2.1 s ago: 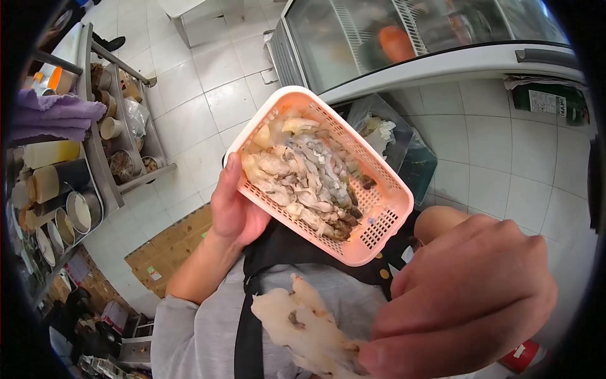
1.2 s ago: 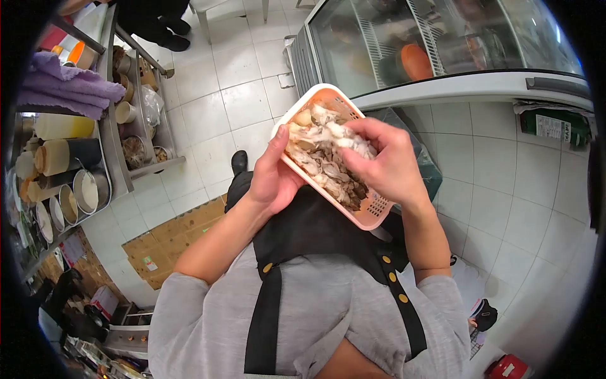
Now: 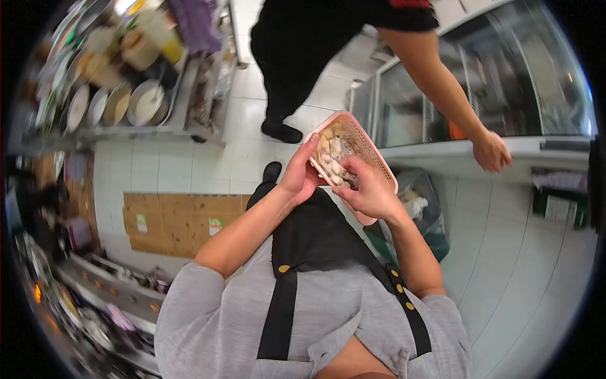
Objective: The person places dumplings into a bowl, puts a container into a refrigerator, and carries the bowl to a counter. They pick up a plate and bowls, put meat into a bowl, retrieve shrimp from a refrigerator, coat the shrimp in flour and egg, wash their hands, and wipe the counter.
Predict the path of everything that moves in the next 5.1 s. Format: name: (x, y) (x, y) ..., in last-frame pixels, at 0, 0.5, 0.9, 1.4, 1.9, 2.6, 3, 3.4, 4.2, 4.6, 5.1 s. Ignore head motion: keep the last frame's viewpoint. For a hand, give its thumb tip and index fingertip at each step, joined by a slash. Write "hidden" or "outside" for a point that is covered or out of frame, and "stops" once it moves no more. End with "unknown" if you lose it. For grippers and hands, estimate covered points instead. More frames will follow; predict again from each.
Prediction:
pink plastic basket: (352, 163) (343, 172) (286, 167) (228, 166) (235, 157) (271, 153) (322, 157) (387, 148) hidden hidden hidden
bunch of raw shrimp: (334, 165) (341, 172) (284, 163) (229, 160) (232, 151) (324, 132) (408, 203) (413, 247) (385, 225) (413, 205) (332, 131)
left hand: (312, 131)/(330, 130) (307, 171)/(314, 158) (246, 172)/(253, 154) (195, 168)/(207, 153) (203, 154)/(215, 145) (237, 141)/(250, 135) (310, 140)/(320, 139) (395, 130)/(394, 138) (403, 108)/(400, 108) (392, 154)/(387, 170) (326, 118)/(330, 109)
right hand: (338, 187)/(343, 167) (354, 182)/(340, 165) (297, 165)/(282, 154) (243, 167)/(234, 147) (244, 155)/(242, 139) (338, 129)/(337, 112) (414, 203)/(417, 193) (415, 249)/(418, 244) (387, 231)/(385, 233) (413, 203)/(414, 202) (343, 148)/(349, 132)

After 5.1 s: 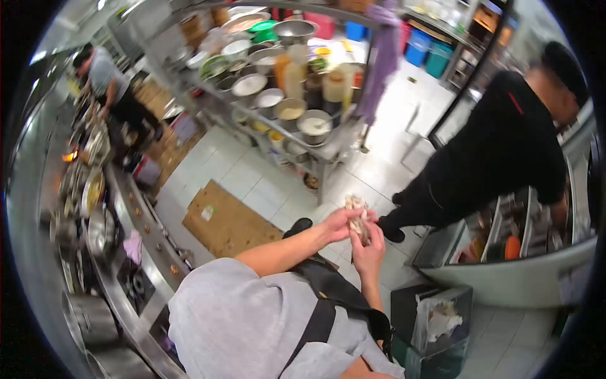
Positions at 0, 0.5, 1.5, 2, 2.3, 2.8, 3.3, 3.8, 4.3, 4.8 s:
bunch of raw shrimp: (358, 217) (221, 143) (223, 108) (221, 106) (218, 106) (220, 102) (219, 108) (217, 104) (207, 107) (208, 115)
left hand: (360, 208)/(368, 204) (216, 132)/(227, 129) (215, 98)/(225, 93) (211, 97)/(222, 90) (208, 95)/(219, 88) (215, 94)/(224, 92) (211, 101)/(222, 98) (215, 99)/(221, 95) (202, 101)/(208, 97) (200, 106)/(208, 103)
right hand: (357, 229)/(367, 221) (282, 104)/(284, 102) (229, 84)/(232, 84) (212, 88)/(213, 89) (209, 94)/(211, 94) (229, 96)/(229, 93) (288, 120)/(291, 118) (223, 96)/(223, 96) (212, 99)/(213, 100) (270, 89)/(271, 88)

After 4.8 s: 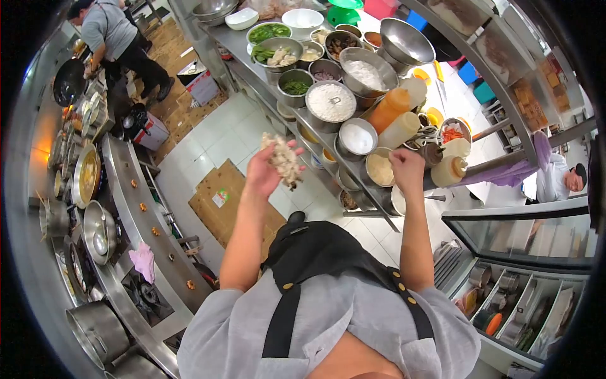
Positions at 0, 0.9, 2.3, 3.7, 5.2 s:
bunch of raw shrimp: (284, 160) (297, 51) (397, 98) (363, 84) (364, 88)
wide steel bowl of flour: (367, 73) (367, 73) (369, 71) (233, 28) (243, 34)
left hand: (271, 140)/(284, 135) (291, 38)/(313, 47) (349, 60)/(352, 63) (209, 39)/(213, 39) (216, 43)/(222, 42)
right hand: (391, 156)/(391, 151) (290, 63)/(296, 50) (414, 98)/(424, 96) (366, 80)/(369, 77) (372, 85)/(372, 83)

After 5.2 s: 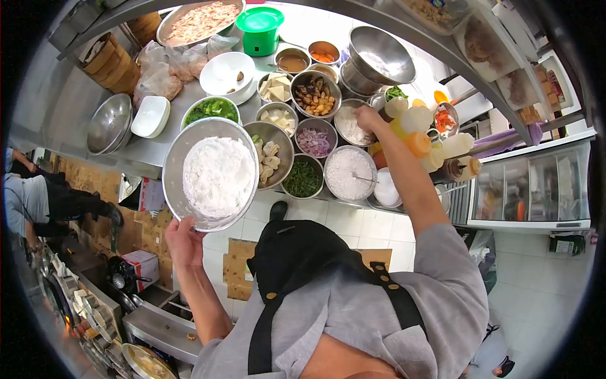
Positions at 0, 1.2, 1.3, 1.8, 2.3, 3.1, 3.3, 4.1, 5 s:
bunch of raw shrimp: (353, 124) (350, 124) (349, 123) (358, 127) (364, 128) (445, 149) (464, 224) (367, 304) (335, 273)
wide steel bowl of flour: (210, 174) (209, 170) (212, 170) (221, 165) (257, 149) (354, 117) (368, 122) (361, 119) (361, 119)
steel bowl of beaten egg: hidden hidden hidden hidden hidden hidden hidden (345, 232) (304, 186)
left hand: (190, 214)/(193, 204) (190, 208)/(193, 198) (191, 207)/(193, 196) (197, 205)/(197, 193) (219, 181)/(225, 175) (326, 114)/(327, 116) (343, 114)/(344, 115) (355, 158)/(348, 156) (292, 191)/(291, 179)
right hand: (363, 119)/(356, 113) (348, 121)/(346, 117) (350, 120)/(348, 117) (361, 114)/(360, 111) (376, 113)/(373, 106) (475, 154)/(476, 145) (485, 236)/(491, 231) (372, 307)/(374, 305) (336, 279)/(339, 277)

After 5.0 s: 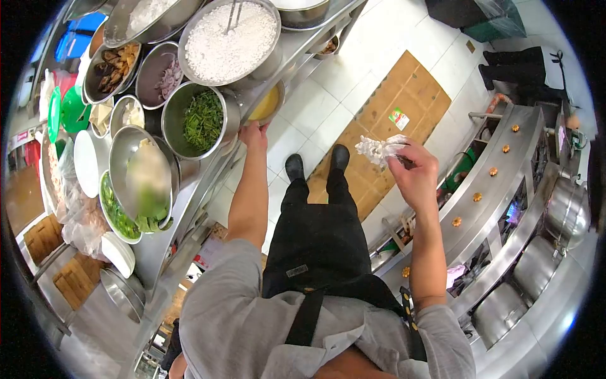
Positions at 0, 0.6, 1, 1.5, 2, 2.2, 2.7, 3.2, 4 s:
bunch of raw shrimp: (383, 149) (344, 152) (350, 181) (304, 283) (254, 311) (231, 315) (267, 233) (322, 171) hidden
steel bowl of beaten egg: (262, 101) (324, 144) (350, 168) (326, 173) (253, 251) (234, 260) (265, 221) (304, 149) (254, 97)
left hand: (257, 119)/(244, 113) (304, 169)/(304, 164) (319, 204)/(322, 195) (307, 227)/(308, 216) (267, 293)/(263, 282) (249, 299)/(246, 289) (257, 267)/(257, 257) (301, 183)/(295, 181) (256, 114)/(247, 112)
right hand: (393, 154)/(394, 147) (363, 157)/(365, 152) (374, 193)/(373, 189) (340, 283)/(330, 277) (244, 308)/(236, 303) (224, 311)/(213, 305) (287, 225)/(285, 220) (349, 153)/(341, 140) (399, 172)/(402, 154)

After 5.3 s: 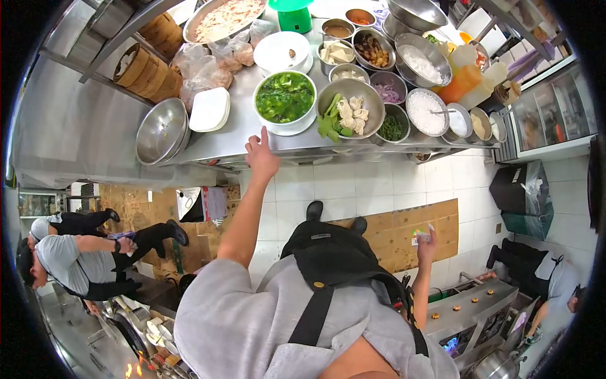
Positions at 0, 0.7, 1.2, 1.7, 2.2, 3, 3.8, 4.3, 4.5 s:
purple towel: hidden hidden (530, 65) (530, 65) (532, 66) (528, 71) (539, 77) (550, 95) (550, 95)
left hand: (269, 152)/(261, 125) (283, 163)/(296, 143) (544, 138)/(543, 121) (543, 98)/(531, 78) (530, 72)/(525, 65) (531, 55)/(524, 42) (546, 96)/(542, 88) (532, 175)/(537, 157) (406, 151)/(400, 145)
right hand: (418, 234)/(427, 222) (423, 244)/(435, 233) (472, 249)/(482, 246) (493, 233)/(497, 232) (498, 225)/(502, 224) (492, 232)/(497, 232) (515, 224)/(519, 226) (495, 208)/(500, 203) (477, 216)/(483, 210)

